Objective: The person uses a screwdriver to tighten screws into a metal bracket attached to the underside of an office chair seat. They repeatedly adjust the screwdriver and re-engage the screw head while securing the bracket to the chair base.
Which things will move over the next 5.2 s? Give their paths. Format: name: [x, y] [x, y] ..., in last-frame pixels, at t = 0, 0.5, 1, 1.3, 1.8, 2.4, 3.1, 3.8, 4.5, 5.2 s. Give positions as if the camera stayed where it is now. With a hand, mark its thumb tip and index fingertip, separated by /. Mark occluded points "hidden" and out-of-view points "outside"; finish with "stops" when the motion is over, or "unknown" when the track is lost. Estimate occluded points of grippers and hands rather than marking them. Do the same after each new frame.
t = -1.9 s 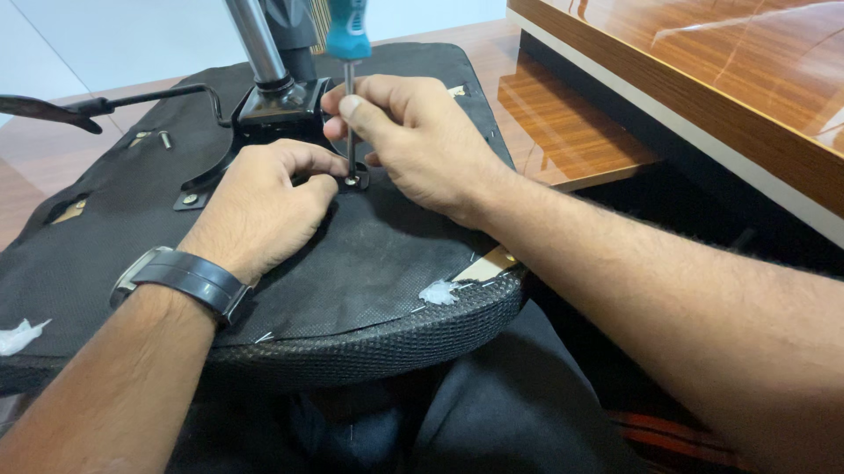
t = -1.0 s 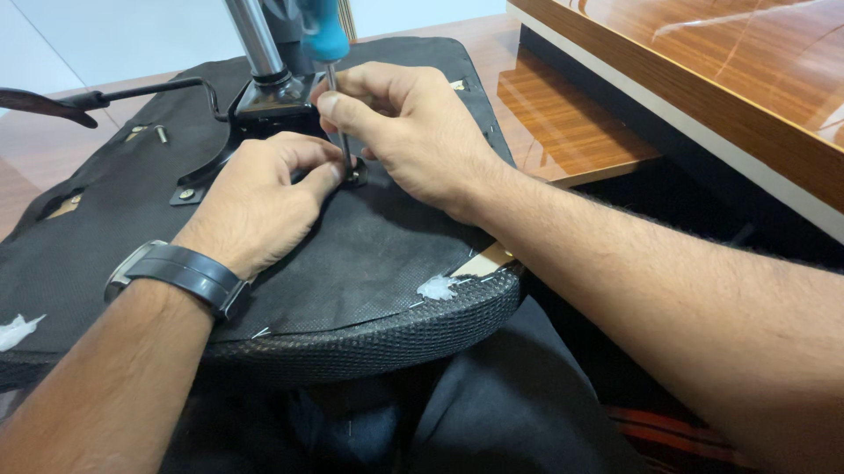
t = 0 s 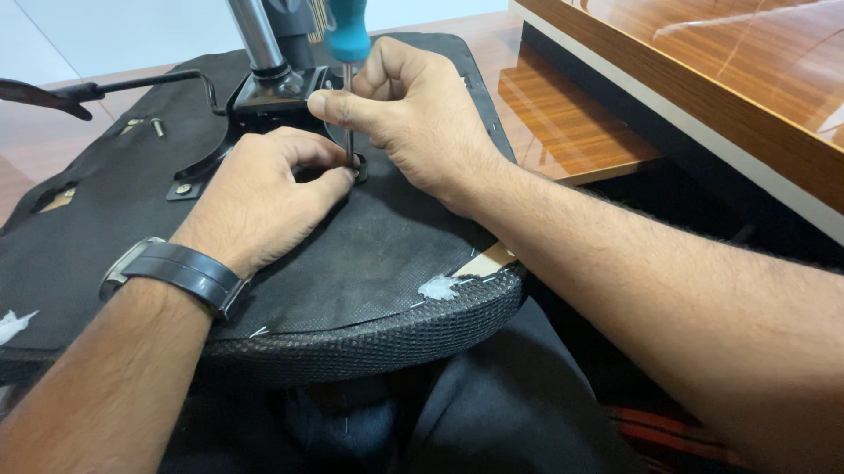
teal-handled screwdriver: [348, 47] [341, 50] [341, 55] [340, 56] [325, 51] [334, 47] [327, 50] [341, 50] [350, 47] [327, 43]
left hand: [343, 179]/[346, 172] [328, 170]/[340, 165] [343, 182]/[342, 171] [349, 173]/[351, 171] [329, 178]/[344, 173] [341, 186]/[341, 166] [353, 184]/[343, 171] stops
right hand: [323, 101]/[367, 116] [328, 100]/[333, 115] [311, 102]/[366, 121] [325, 105]/[326, 114] [327, 109]/[329, 106] [342, 98]/[324, 82] [333, 97]/[330, 101] [331, 91]/[351, 92] [336, 90]/[345, 73] [337, 85]/[319, 87]

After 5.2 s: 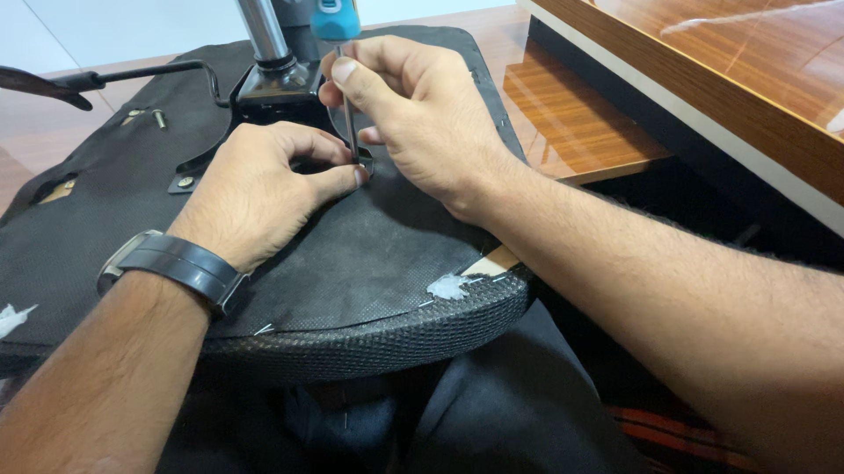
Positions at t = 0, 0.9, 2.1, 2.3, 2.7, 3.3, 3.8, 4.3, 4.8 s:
teal-handled screwdriver: [336, 29] [289, 150] [420, 274] [412, 272] [416, 260] [429, 117] [373, 141] [374, 154] [404, 37]
left hand: [362, 177]/[355, 174] [358, 166]/[333, 188] [391, 258]/[337, 147] [383, 257]/[351, 144] [382, 251]/[332, 167] [361, 186]/[356, 162] [355, 187]/[354, 154] [384, 178]/[354, 170] [348, 170]/[356, 165]
right hand: [345, 73]/[326, 76] [331, 97]/[318, 85] [401, 143]/[394, 103] [384, 116]/[401, 122] [388, 199]/[408, 204] [423, 98]/[393, 87] [398, 119]/[379, 72] [382, 107]/[377, 69] [356, 95]/[363, 111]

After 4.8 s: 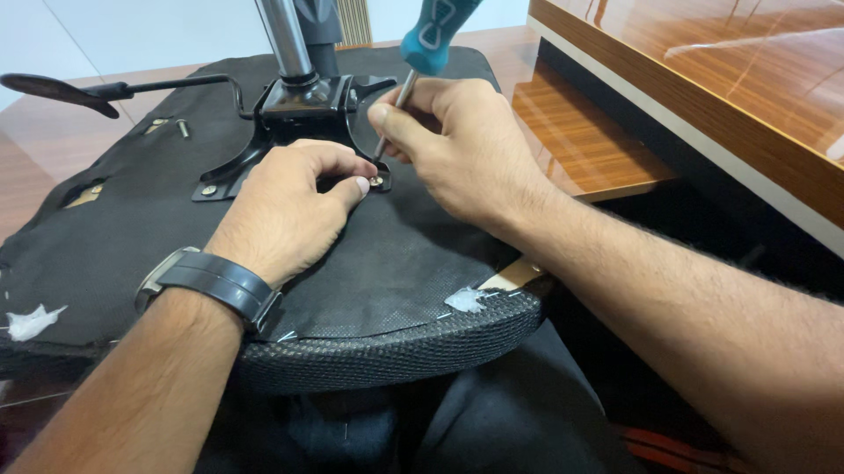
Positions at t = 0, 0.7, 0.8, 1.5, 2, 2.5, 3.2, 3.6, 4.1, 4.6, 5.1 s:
teal-handled screwdriver: [425, 57] [400, 58] [402, 59] [406, 51] [390, 64] [353, 65] [353, 61] [373, 57] [362, 69] [368, 65] [370, 66]
left hand: [363, 183]/[371, 177] [363, 188]/[367, 183] [362, 189]/[369, 186] [366, 187]/[374, 175] [368, 185]/[368, 179] [377, 184]/[365, 175] [374, 182]/[369, 179] [379, 188]/[372, 177] [376, 186]/[361, 180] [374, 187]/[370, 179] [385, 190]/[365, 173]
right hand: [376, 111]/[380, 126] [372, 128]/[387, 119] [372, 128]/[379, 128] [383, 123]/[380, 95] [356, 110]/[352, 112] [352, 118]/[364, 129] [354, 111]/[349, 102] [371, 108]/[381, 100] [358, 109]/[357, 123] [367, 101]/[377, 97] [362, 100]/[363, 93]

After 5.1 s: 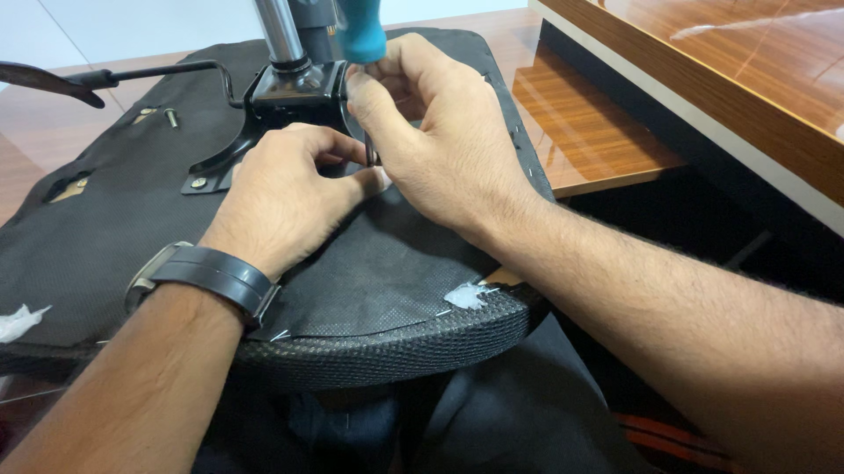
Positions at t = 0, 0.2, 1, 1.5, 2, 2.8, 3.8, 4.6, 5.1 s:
teal-handled screwdriver: [364, 47] [349, 52] [356, 43] [377, 48] [365, 47] [362, 43] [374, 41] [370, 44] [391, 29]
left hand: [381, 178]/[361, 162] [370, 182]/[361, 167] [384, 181]/[367, 166] [381, 184]/[360, 190] [378, 184]/[362, 172] [385, 176]/[362, 173] [381, 179]/[365, 176] [383, 181]/[361, 175] [381, 175]/[368, 178]
right hand: [356, 83]/[358, 77] [353, 90]/[358, 90] [361, 99]/[362, 95] [359, 92]/[356, 105] [360, 92]/[369, 85] [362, 95]/[357, 89] [361, 77]/[359, 69] [364, 98]/[354, 81] [378, 78]/[367, 75]

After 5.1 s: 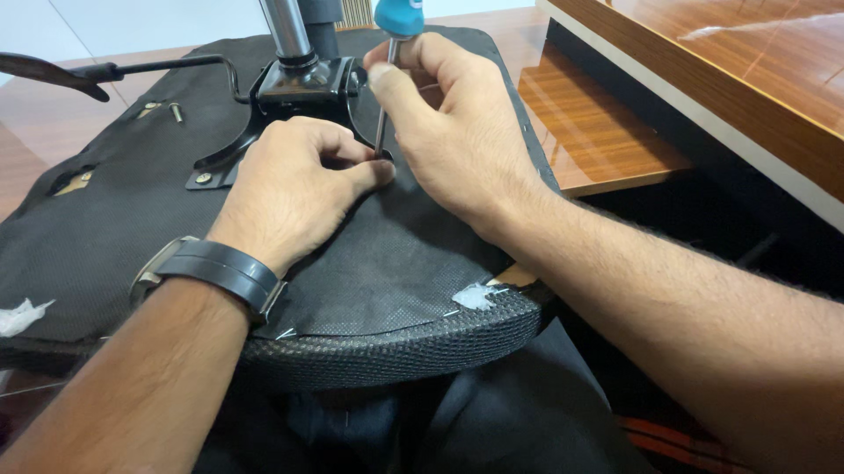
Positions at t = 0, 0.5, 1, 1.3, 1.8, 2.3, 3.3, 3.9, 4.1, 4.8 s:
teal-handled screwdriver: [398, 24] [379, 24] [372, 34] [382, 24] [362, 34] [369, 34] [371, 28] [384, 29] stops
right hand: [385, 74]/[373, 71] [381, 76]/[374, 70] [366, 77]/[360, 65] [387, 71]/[369, 73] [367, 73]/[357, 81] [365, 83]/[369, 71] [369, 70]/[365, 97] [374, 76]/[356, 70] [376, 78]/[365, 75] [379, 68]/[363, 60]

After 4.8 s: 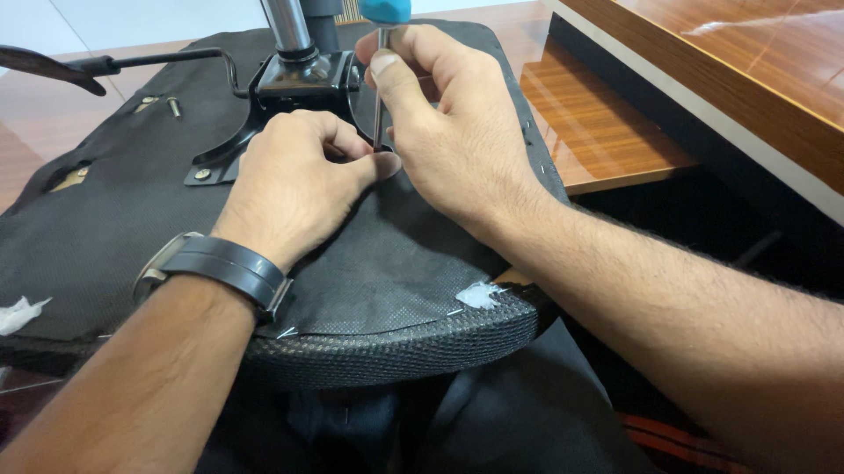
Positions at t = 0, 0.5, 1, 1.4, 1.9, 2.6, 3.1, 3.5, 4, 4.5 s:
teal-handled screwdriver: [385, 15] [377, 15] [375, 21] [385, 19] [383, 16] [381, 18] [387, 17] [391, 13] [397, 16] [408, 20]
left hand: [389, 166]/[363, 169] [389, 166]/[367, 165] [377, 171]/[370, 155] [387, 167]/[366, 167] [384, 166]/[377, 163] [390, 176]/[372, 173] [395, 166]/[376, 144] [389, 167]/[366, 169] [387, 171]/[369, 168] [384, 166]/[384, 156]
right hand: [381, 61]/[364, 53] [380, 60]/[370, 56] [372, 62]/[369, 78] [377, 56]/[363, 62] [378, 51]/[359, 55] [375, 63]/[377, 51] [389, 62]/[374, 54] [379, 68]/[370, 57] [375, 68]/[365, 47] [384, 71]/[370, 61]

